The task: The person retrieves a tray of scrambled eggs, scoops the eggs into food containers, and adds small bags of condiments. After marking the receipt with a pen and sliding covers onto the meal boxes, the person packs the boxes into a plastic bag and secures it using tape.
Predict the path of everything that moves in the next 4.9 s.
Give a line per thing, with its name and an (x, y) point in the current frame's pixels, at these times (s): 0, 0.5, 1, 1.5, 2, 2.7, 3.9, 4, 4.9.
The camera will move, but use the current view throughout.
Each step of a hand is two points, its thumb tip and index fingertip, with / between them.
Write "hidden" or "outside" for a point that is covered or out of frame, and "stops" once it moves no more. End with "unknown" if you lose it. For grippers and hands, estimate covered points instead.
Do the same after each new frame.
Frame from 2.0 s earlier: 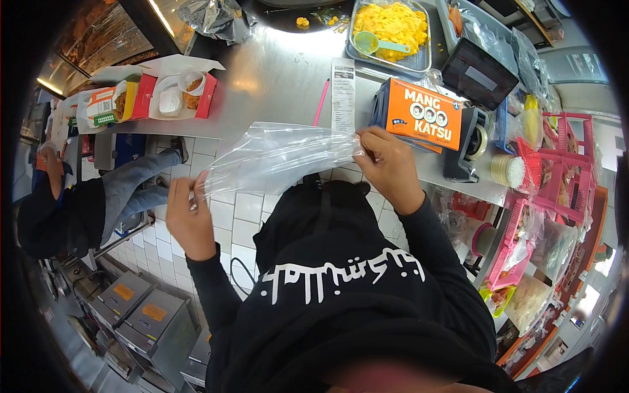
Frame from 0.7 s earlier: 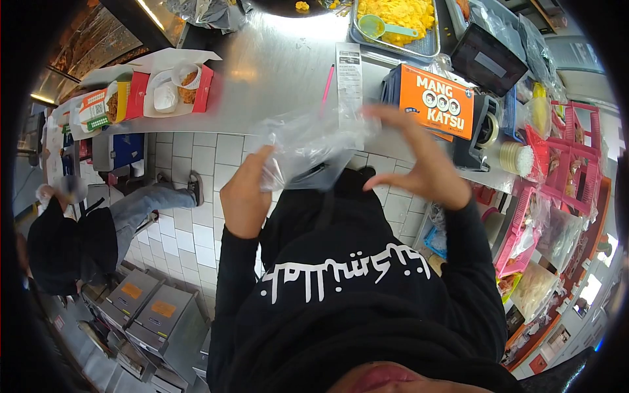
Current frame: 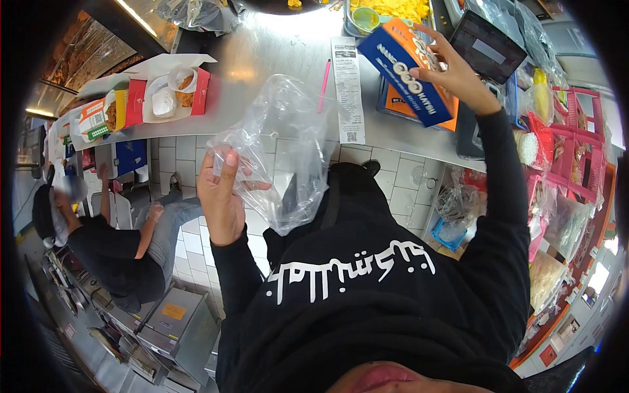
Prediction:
clear plastic bag: (277, 152) (241, 197) (240, 145) (250, 107) (225, 111) (318, 82) (462, 77) (462, 76) (460, 82)
orange and blue Mang Katsu box: (406, 71) (279, 196) (291, 123) (294, 95) (301, 83) hidden hidden hidden hidden
orange and blue Mang Katsu box: (417, 106) (417, 106) (417, 106) (422, 71) (205, 118) (403, 79) (488, 78) (488, 77) (504, 85)
small clear plastic packet: hidden hidden hidden hidden hidden hidden (534, 15) (531, 14) (408, 101)
left hand: (230, 153)/(237, 145) (159, 230)/(149, 201) (127, 198)/(137, 179) (129, 142)/(138, 121) (133, 143)/(130, 128) unknown
right hand: (413, 78)/(419, 28) (292, 212)/(247, 184) (326, 133)/(289, 99) (412, 92)/(428, 33) (237, 160)/(177, 85) (565, 79)/(574, 78) (543, 20)/(539, 17) (537, 21)/(531, 19) (444, 133)/(432, 123)

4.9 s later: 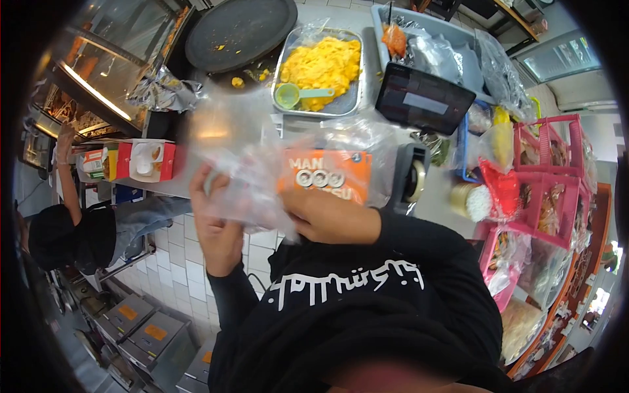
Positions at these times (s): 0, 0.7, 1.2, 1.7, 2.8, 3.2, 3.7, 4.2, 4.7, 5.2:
clear plastic bag: (300, 177) (279, 211) (306, 204) (340, 218) (480, 184) (379, 183) (340, 189) (311, 176) (310, 173) (320, 168)
orange and blue Mang Katsu box: (324, 179) (280, 204) (315, 207) (336, 215) (491, 184) (379, 180) (340, 181) (312, 163) (316, 164) (327, 167)
left hand: (236, 200)/(203, 164) (227, 217)/(203, 182) (243, 207)/(223, 167) (324, 205)/(319, 115) (492, 65)/(466, 94) (358, 160)/(359, 158) (344, 192)/(349, 183) (330, 200)/(330, 181) (329, 198)/(332, 180) (330, 185)/(329, 183)
right hand: (291, 223)/(280, 216) (410, 170)/(417, 152) (361, 182)/(375, 166) (333, 186)/(338, 168) (430, 228)/(455, 182) (493, 214)/(500, 215) (509, 214)/(510, 212) (349, 209)/(353, 201) (342, 204)/(346, 196) (352, 185)/(354, 179)

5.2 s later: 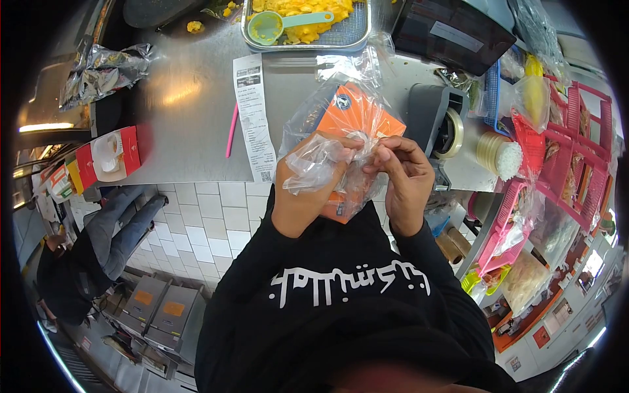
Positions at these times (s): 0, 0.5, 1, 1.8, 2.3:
clear plastic bag: (341, 145) (345, 149) (394, 194) (384, 207) (425, 251)
orange and blue Mang Katsu box: (352, 142) (355, 147) (390, 194) (377, 212) (424, 251)
long white paper receipt: (254, 118) (254, 118) (254, 118) (221, 97) (422, 287)
left hand: (349, 157)/(349, 155) (348, 161)/(350, 148) (356, 165)/(362, 151) (223, 53)/(210, 45) (421, 287)/(420, 270)
right hand: (381, 154)/(382, 142) (371, 153)/(368, 140) (407, 151)/(403, 148) (333, 213)/(373, 190) (463, 199)/(471, 185)

